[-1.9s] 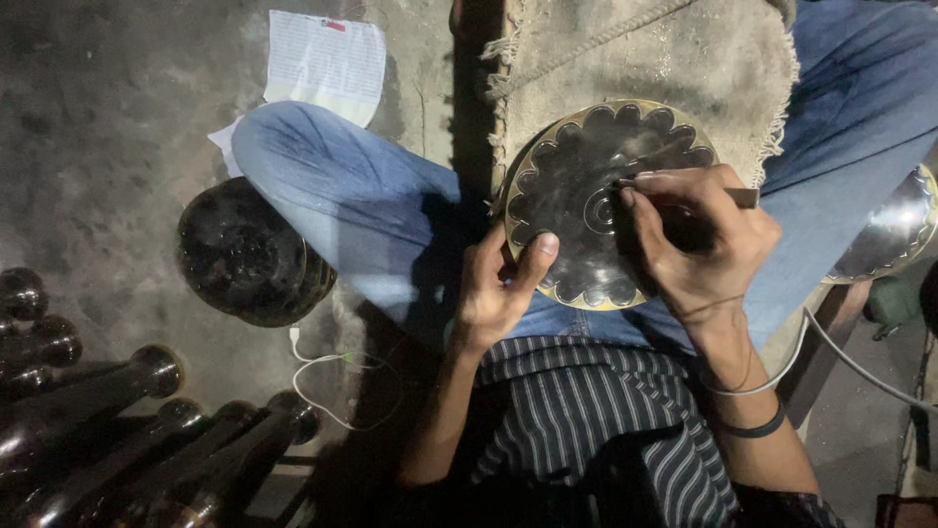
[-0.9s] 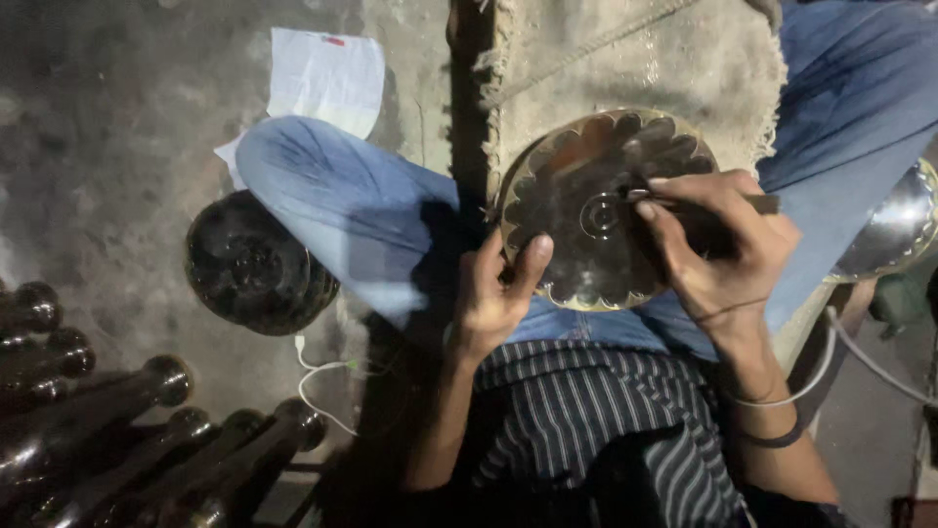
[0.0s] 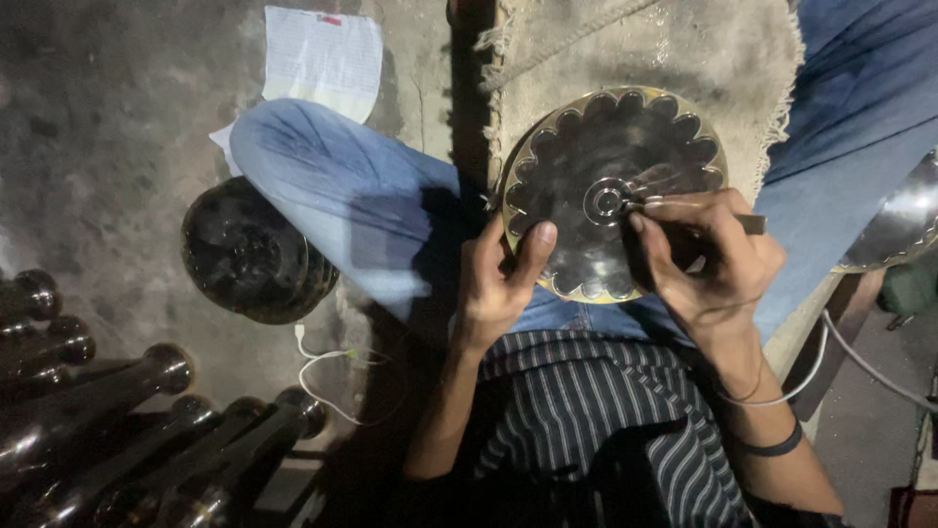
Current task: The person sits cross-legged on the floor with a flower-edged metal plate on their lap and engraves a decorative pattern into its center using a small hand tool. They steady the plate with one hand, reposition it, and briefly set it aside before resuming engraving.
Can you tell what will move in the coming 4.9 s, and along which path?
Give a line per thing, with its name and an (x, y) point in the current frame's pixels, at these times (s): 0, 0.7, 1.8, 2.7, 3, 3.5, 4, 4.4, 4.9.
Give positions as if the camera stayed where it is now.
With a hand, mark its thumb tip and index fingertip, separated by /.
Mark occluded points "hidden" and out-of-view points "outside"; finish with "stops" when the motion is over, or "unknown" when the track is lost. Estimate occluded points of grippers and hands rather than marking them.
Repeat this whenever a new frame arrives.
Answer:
black metal plate with gold scalloped edge: (614, 197) (613, 196) (608, 207) (609, 204) (611, 204) (612, 204) (612, 202) (610, 215) (613, 217)
slim metal engraving tool: (698, 216) (696, 213) (694, 197) (691, 200) (701, 234) (684, 234) (682, 234) (716, 222) (693, 225)
left hand: (550, 239)/(535, 197) (549, 239)/(517, 207) (577, 279)/(584, 258) (577, 275)/(578, 272) (577, 272)/(585, 273) (578, 270)/(583, 270) (570, 275)/(571, 266) (569, 297)/(565, 272) (593, 296)/(595, 269)
right hand: (640, 214)/(662, 216) (646, 231)/(655, 217) (636, 194)/(655, 188) (637, 199)/(653, 200) (650, 228)/(667, 218) (633, 230)/(643, 223) (631, 240)/(643, 234) (662, 219)/(679, 214) (650, 214)/(661, 215)

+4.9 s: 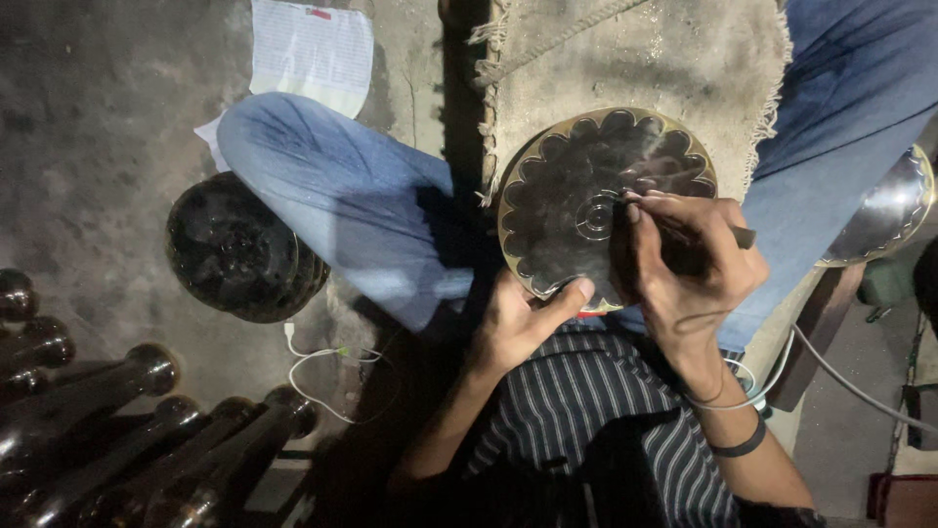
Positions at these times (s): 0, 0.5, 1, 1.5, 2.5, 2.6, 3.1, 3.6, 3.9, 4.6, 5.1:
slim metal engraving tool: (686, 217) (681, 218) (685, 215) (683, 214) (673, 239) (674, 240) (676, 237) (681, 206) stops
left hand: (587, 289)/(589, 263) (586, 288)/(586, 256) (585, 286)/(589, 265) (586, 286)/(589, 260) (582, 283)/(586, 264) (584, 281)/(588, 261) (577, 277)/(579, 254) (532, 242)/(510, 210) stops
right hand: (643, 207)/(655, 207) (635, 213)/(647, 208) (637, 204)/(651, 202) (635, 215)/(648, 203) (622, 238)/(635, 226) (626, 237)/(636, 224) (628, 239)/(645, 221) (630, 208)/(647, 203) (625, 212)/(639, 208) (626, 210)/(639, 208) (626, 219)/(638, 210)

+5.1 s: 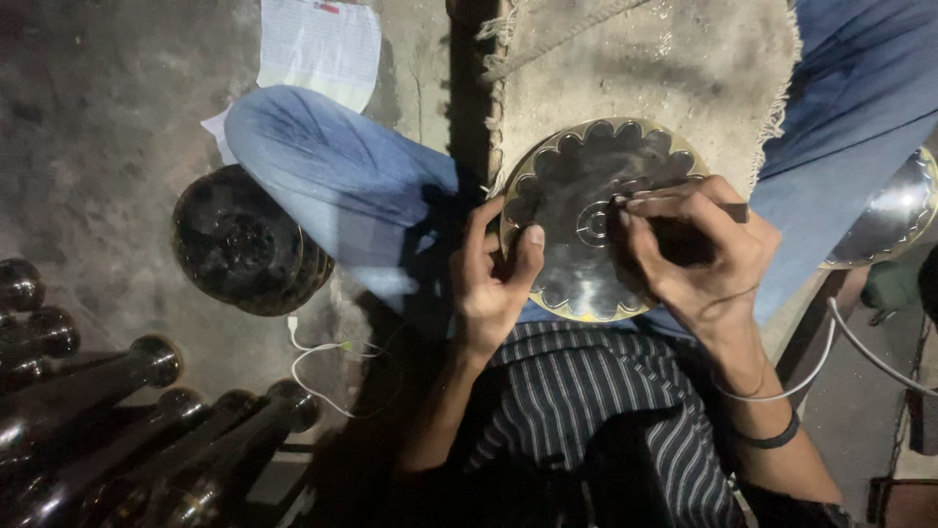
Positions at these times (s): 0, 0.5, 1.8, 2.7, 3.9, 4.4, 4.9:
black metal plate with gold scalloped edge: (604, 220) (608, 220) (604, 221) (609, 190) stops
slim metal engraving tool: (682, 207) (681, 240) hidden hidden hidden hidden hidden
two-legged metal divider compass: hidden hidden hidden hidden (768, 297) (739, 287) (750, 289)
left hand: (538, 234)/(518, 198) (538, 231)/(515, 200) (530, 228)/(511, 199) (517, 186)/(487, 140) (560, 138)/(556, 91) (571, 116)/(570, 76) (560, 117)/(558, 81)
right hand: (632, 216)/(645, 207) (638, 244)/(647, 230) (871, 301)/(879, 280) (750, 279)/(760, 268) (761, 299)/(780, 290) (738, 290)/(750, 273) (755, 297)/(773, 278)

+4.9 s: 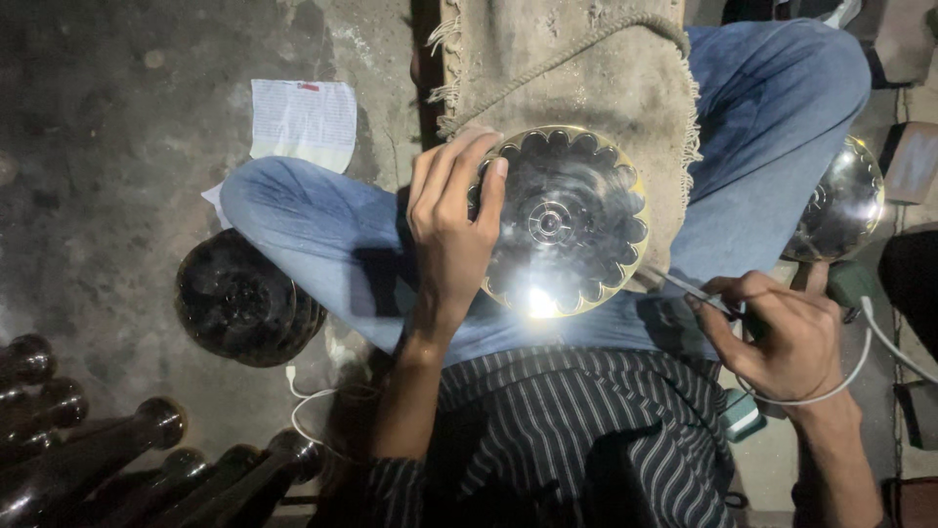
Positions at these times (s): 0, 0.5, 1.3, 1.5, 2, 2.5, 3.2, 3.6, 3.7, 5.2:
two-legged metal divider compass: (699, 296) (682, 291) (692, 292) (674, 285) (672, 282) (673, 279) (653, 266) (732, 288) (742, 292) (779, 304)
left hand: (498, 163)/(491, 135) (507, 162)/(501, 136) (552, 186)/(517, 130) (553, 184)/(518, 129) (554, 186)/(522, 135) (554, 187)/(518, 127) (557, 183)/(514, 127) (536, 167)/(498, 122) (539, 184)/(505, 146) (658, 308)/(654, 293)
right hand: (705, 304)/(718, 285) (690, 301)/(700, 286) (691, 309)/(696, 278) (702, 333)/(684, 275) (686, 317)/(672, 272) (697, 312)/(684, 273) (686, 296)/(700, 286) (734, 304)/(753, 291) (729, 299)/(743, 298) (758, 290)/(794, 292)

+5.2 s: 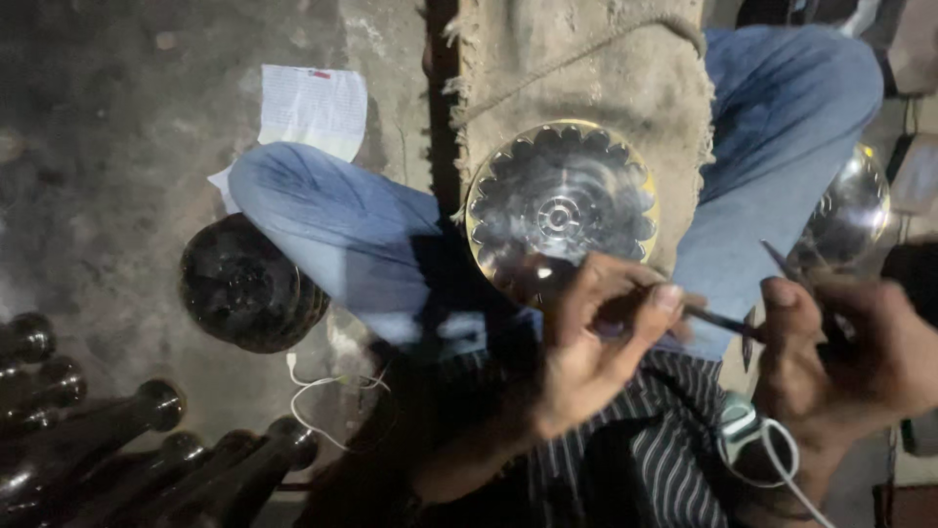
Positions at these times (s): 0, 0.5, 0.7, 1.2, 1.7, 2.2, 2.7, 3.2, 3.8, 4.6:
two-legged metal divider compass: (784, 305) (680, 246) (630, 223) (570, 206) (572, 208) (588, 209) (585, 214) (580, 209) (585, 210) (573, 200)
left hand: (665, 303)/(661, 289) (586, 252)/(502, 147) (584, 243)/(499, 141) (567, 231)/(474, 141) (577, 231)/(476, 142) (542, 201)/(545, 137) (537, 210)/(549, 152) (547, 220)/(554, 165) (530, 232)/(508, 179) (549, 252)/(535, 187)
right hand: (764, 291)/(799, 293) (651, 264)/(719, 176) (605, 253)/(634, 160) (583, 239)/(576, 154) (589, 254)/(570, 161) (593, 236)/(581, 165) (601, 237)/(575, 170) (597, 233)/(570, 191) (633, 203)/(616, 184) (642, 185)/(658, 195)

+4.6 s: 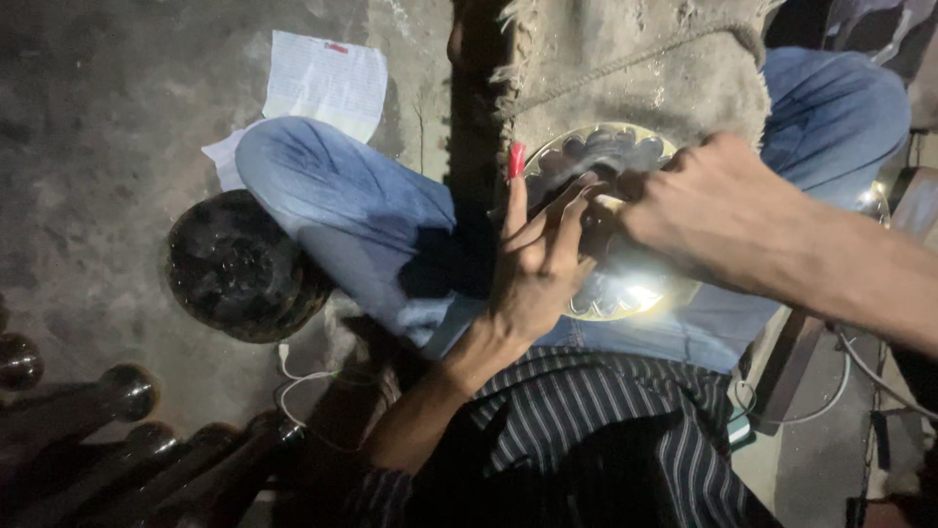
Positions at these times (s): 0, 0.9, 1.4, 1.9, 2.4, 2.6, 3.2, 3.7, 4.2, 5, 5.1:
black metal plate with gold scalloped edge: (608, 221) (607, 221) (605, 220) (607, 218) (614, 217) (614, 217) (609, 220) (606, 221) (602, 221) (455, 114) (410, 78)
two-legged metal divider compass: (616, 205) (630, 197) (631, 203) (644, 204) (576, 210) (584, 230) (599, 241) (624, 198) (581, 208) hidden hidden
left hand: (588, 257)/(589, 189) (508, 196)/(493, 172) (515, 205)/(504, 187) (511, 201)/(499, 191) (502, 205)/(501, 188) (514, 196)/(502, 190) (514, 188)/(502, 191) (517, 186)/(507, 184) (522, 184)/(519, 175) (359, 82)/(353, 69) (310, 28)/(304, 19)
right hand: (693, 196)/(705, 207) (676, 193)/(697, 197) (698, 184)/(713, 179) (655, 203)/(680, 199) (607, 197)/(635, 214) (608, 275)/(619, 238) (610, 256)/(644, 240) (651, 195)/(636, 177) (675, 200)/(646, 195) (859, 279)/(887, 282) (851, 276)/(877, 279)

